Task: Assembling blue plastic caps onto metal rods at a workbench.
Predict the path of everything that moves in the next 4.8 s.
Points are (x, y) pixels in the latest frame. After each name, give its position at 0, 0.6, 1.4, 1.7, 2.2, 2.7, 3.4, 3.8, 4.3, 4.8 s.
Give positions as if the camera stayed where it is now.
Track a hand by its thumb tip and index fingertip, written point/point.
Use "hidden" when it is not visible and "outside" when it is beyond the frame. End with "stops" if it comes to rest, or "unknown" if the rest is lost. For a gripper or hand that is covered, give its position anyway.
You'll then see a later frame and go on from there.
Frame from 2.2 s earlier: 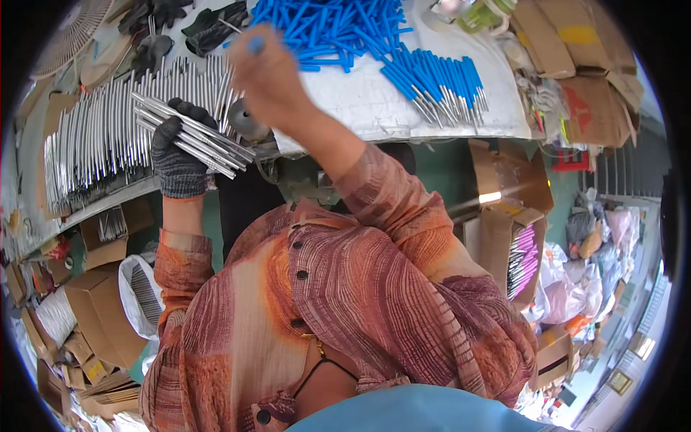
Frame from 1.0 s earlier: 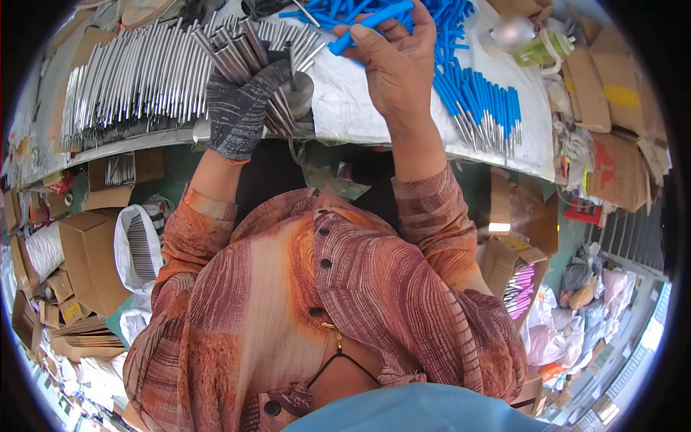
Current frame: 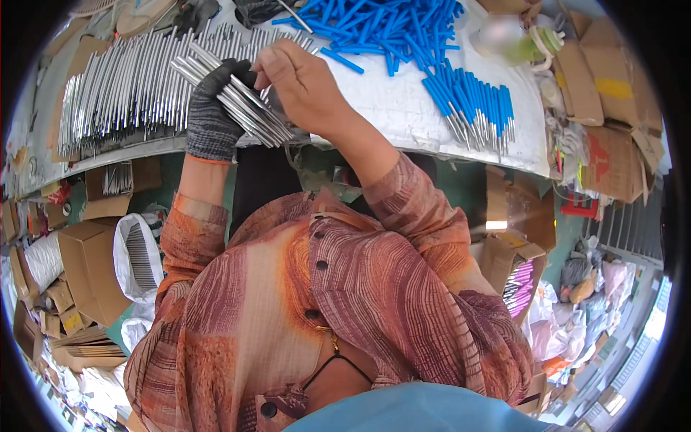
bundle of metal rods: (232, 95) (228, 102) (207, 88) (237, 84) (248, 85) (255, 99) (224, 104) (206, 95) (236, 76) (247, 88)
blue plastic cap: (342, 60) (342, 60) (342, 60) (338, 73) (319, 57) (247, 78) (468, 29) hidden hidden hidden
blue plastic cap: hidden hidden hidden hidden hidden hidden (389, 62) (391, 63) (366, 31) (273, 41)
metal rod: hidden (232, 88) (241, 70) (285, 73) (288, 70) (282, 88) hidden hidden hidden hidden
metal rod: hidden hidden hidden hidden hidden hidden (243, 100) (232, 83) (283, 73) (279, 74)
left hand: (222, 71)/(234, 66) (217, 81)/(227, 76) (245, 77)/(234, 70) (277, 83)/(267, 73) (280, 80)/(280, 68) (253, 70)/(268, 71) (217, 78)/(221, 76) (206, 76)/(206, 69) (272, 80)/(264, 66) (268, 79)/(273, 72)
right hand: (267, 55)/(263, 70) (402, 68)/(413, 56) (357, 86)/(354, 80) (347, 80)/(348, 70) (389, 43)/(400, 29) (274, 46)/(277, 32) (442, 24)/(461, 19) (391, 53)/(401, 36) (364, 26)/(389, 2) (289, 49)/(294, 18)

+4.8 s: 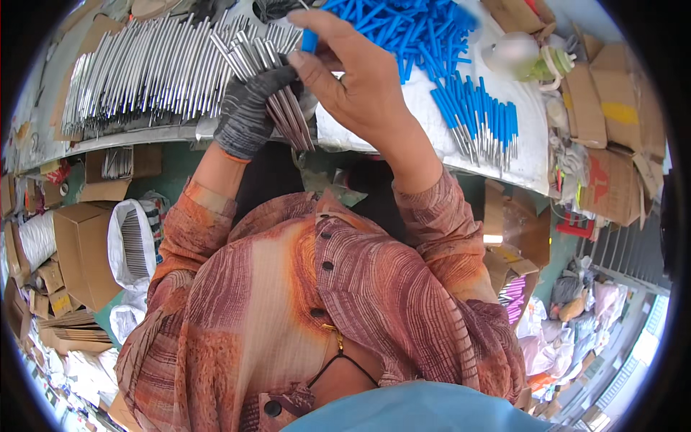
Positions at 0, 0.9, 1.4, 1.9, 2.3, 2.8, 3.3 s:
bundle of metal rods: (265, 82) (235, 94) (213, 78) (261, 74) (267, 95) (248, 100) (242, 99)
blue plastic cap: (310, 38) (483, 97) hidden hidden hidden hidden hidden
blue plastic cap: hidden (409, 70) (411, 72) (386, 24) (306, 60) (342, 31) hidden
metal rod: (300, 71) (483, 141) hidden hidden hidden hidden hidden
metal rod: hidden (254, 90) (251, 67) (307, 67) (302, 84) hidden hidden
left hand: (286, 76)/(292, 69) (230, 69)/(230, 64) (235, 59)/(226, 51) (300, 80)/(294, 62) (269, 71)/(282, 62) (241, 67)/(248, 62) (234, 71)/(239, 66)
right hand: (316, 48)/(325, 18) (468, 88)/(482, 89) (408, 90)/(414, 75) (366, 26)/outside (301, 45)/(296, 40) (333, 27)/(337, 32) (390, 40)/(402, 32)

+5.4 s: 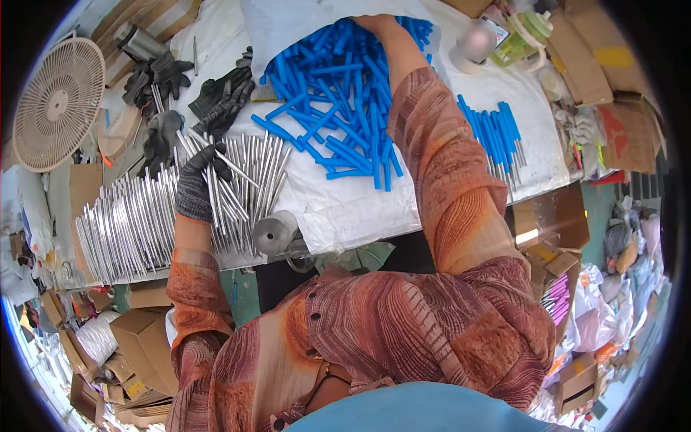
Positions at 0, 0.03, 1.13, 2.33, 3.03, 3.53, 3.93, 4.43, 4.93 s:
bundle of metal rods: (214, 173) (209, 179) (209, 271) (204, 258) (218, 262) (230, 265) (233, 262) (228, 268) (194, 256)
pile of blue plastic caps: (337, 92) (326, 96) (331, 173) (314, 213) stops
blue plastic cap: hidden hidden hidden (388, 146) (286, 192) (225, 260) (243, 268) (466, 95) hidden
metal rod: hidden hidden (206, 248) (212, 237) (229, 240) (244, 243) (251, 279) hidden hidden
left hand: (199, 163)/(210, 162) (204, 153)/(215, 153) (185, 249)/(186, 234) (211, 239)/(201, 226) unknown
right hand: (317, 11)/outside (327, 9)/outside (333, 183)/(309, 163) (381, 160)/(390, 141) (281, 212)/(286, 149) (228, 274)/(211, 238) (221, 256)/(229, 256) (452, 95)/(458, 95) (419, 109)/(420, 101)

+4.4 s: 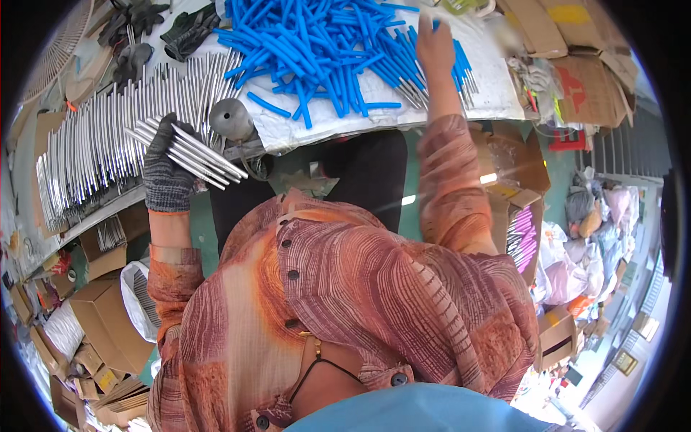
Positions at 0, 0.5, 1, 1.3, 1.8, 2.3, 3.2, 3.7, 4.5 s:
bundle of metal rods: (188, 150) (155, 142) (146, 129) (184, 120) (189, 119) (204, 135) (170, 150) (149, 137) (187, 115)
blue plastic cap: hidden hidden (350, 46) (257, 36) (212, 47) (203, 97) (394, 48) hidden hidden
blue plastic cap: hidden hidden hidden hidden hidden hidden hidden (363, 62) (215, 76)
metal rod: hidden (183, 116) (191, 111) (218, 95) (217, 98) (210, 121) hidden hidden hidden
metal rod: hidden hidden hidden hidden hidden hidden (180, 139) (176, 111) (212, 99)
left hand: (167, 122)/(173, 118) (143, 121)/(144, 116) (177, 110)/(170, 103) (214, 109)/(207, 94) (213, 106)/(210, 96) (192, 101)/(200, 95) (151, 125)/(155, 123) (163, 132)/(155, 105) (215, 105)/(210, 93)
right hand: (424, 22)/(429, 27) (392, 41)/(394, 37) (346, 51)/(344, 45) (261, 30)/(248, 34) (207, 66)/outside (190, 73)/(191, 89) (383, 53)/(400, 46) (363, 52)/(365, 42) (208, 65)/(223, 59)

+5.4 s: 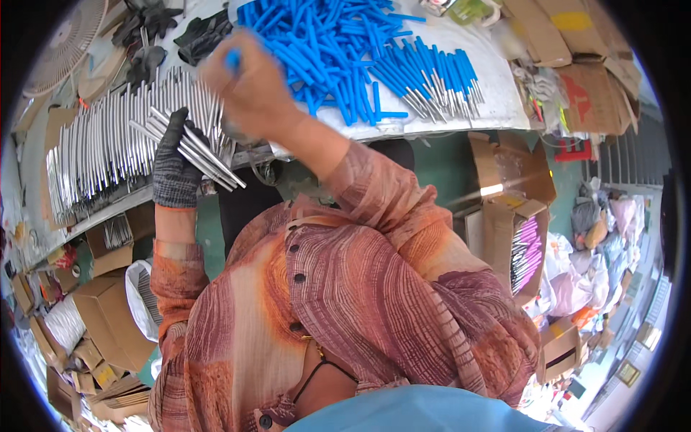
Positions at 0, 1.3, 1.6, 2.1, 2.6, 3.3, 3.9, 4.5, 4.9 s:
bundle of metal rods: (190, 147) (195, 117) (194, 117) (200, 147) (185, 149) (186, 119) (204, 137) (184, 153) (163, 150)
blue plastic cap: hidden (269, 45) (208, 72) (364, 53) (420, 59) hidden hidden hidden hidden
blue plastic cap: hidden hidden hidden hidden hidden (287, 41) (202, 108) (396, 15) hidden
metal rod: hidden hidden hidden hidden (195, 126) (212, 103) (209, 127) hidden hidden
metal rod: hidden hidden hidden hidden hidden hidden hidden (213, 142) (187, 126)
left hand: (178, 116)/(186, 112) (228, 111)/(222, 99) (227, 114)/(223, 100) (183, 120)/(192, 112) (175, 120)/(177, 117) (219, 112)/(209, 107) (210, 110)/(218, 104) (174, 117)/(181, 115) (145, 116)/(152, 119)
right hand: (205, 70)/(217, 60) (259, 42)/outside (208, 82)/(206, 20) (202, 99)/(207, 112) (402, 55)/(419, 46) (290, 37)/(318, 1) (191, 90)/(190, 75) (371, 9)/outside (374, 100)/(386, 88)

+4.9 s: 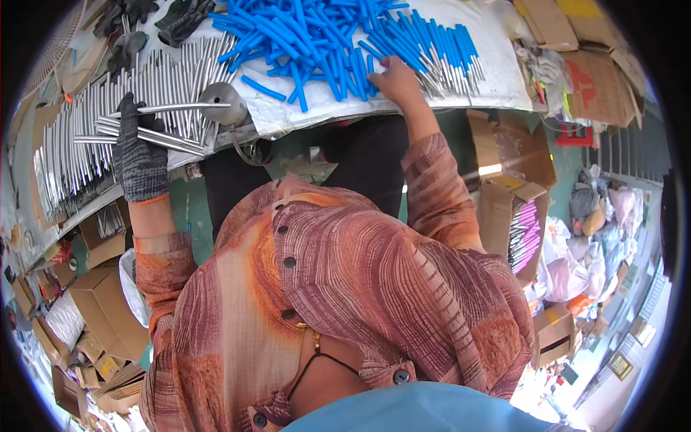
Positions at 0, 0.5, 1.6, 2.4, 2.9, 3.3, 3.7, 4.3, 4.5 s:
bundle of metal rods: (146, 134) (130, 116) (193, 121) (169, 129) (143, 126) (177, 94) (184, 94) (175, 122) (169, 127)
blue plastic cap: (371, 71) (385, 53) hidden (430, 41) hidden hidden hidden hidden hidden
blue plastic cap: hidden hidden hidden hidden (373, 55) (281, 31) (218, 29) hidden hidden
metal rod: hidden hidden hidden (182, 121) (167, 97) (209, 72) (210, 81) hidden hidden
left hand: (126, 101)/(135, 103) (154, 90)/(144, 82) (174, 87)/(184, 83) (153, 103)/(159, 92) (148, 99)/(137, 87) (210, 87)/(208, 75) (216, 89)/(214, 78) (161, 92)/(182, 88) (150, 97)/(173, 91)
right hand: (372, 76)/(385, 64) (389, 61)/(402, 52) (157, 68)/(167, 80) (413, 39)/(429, 34) (375, 65)/(387, 58) (309, 18)/outside (208, 19)/outside (178, 66)/(186, 90) (216, 10)/(230, 6)

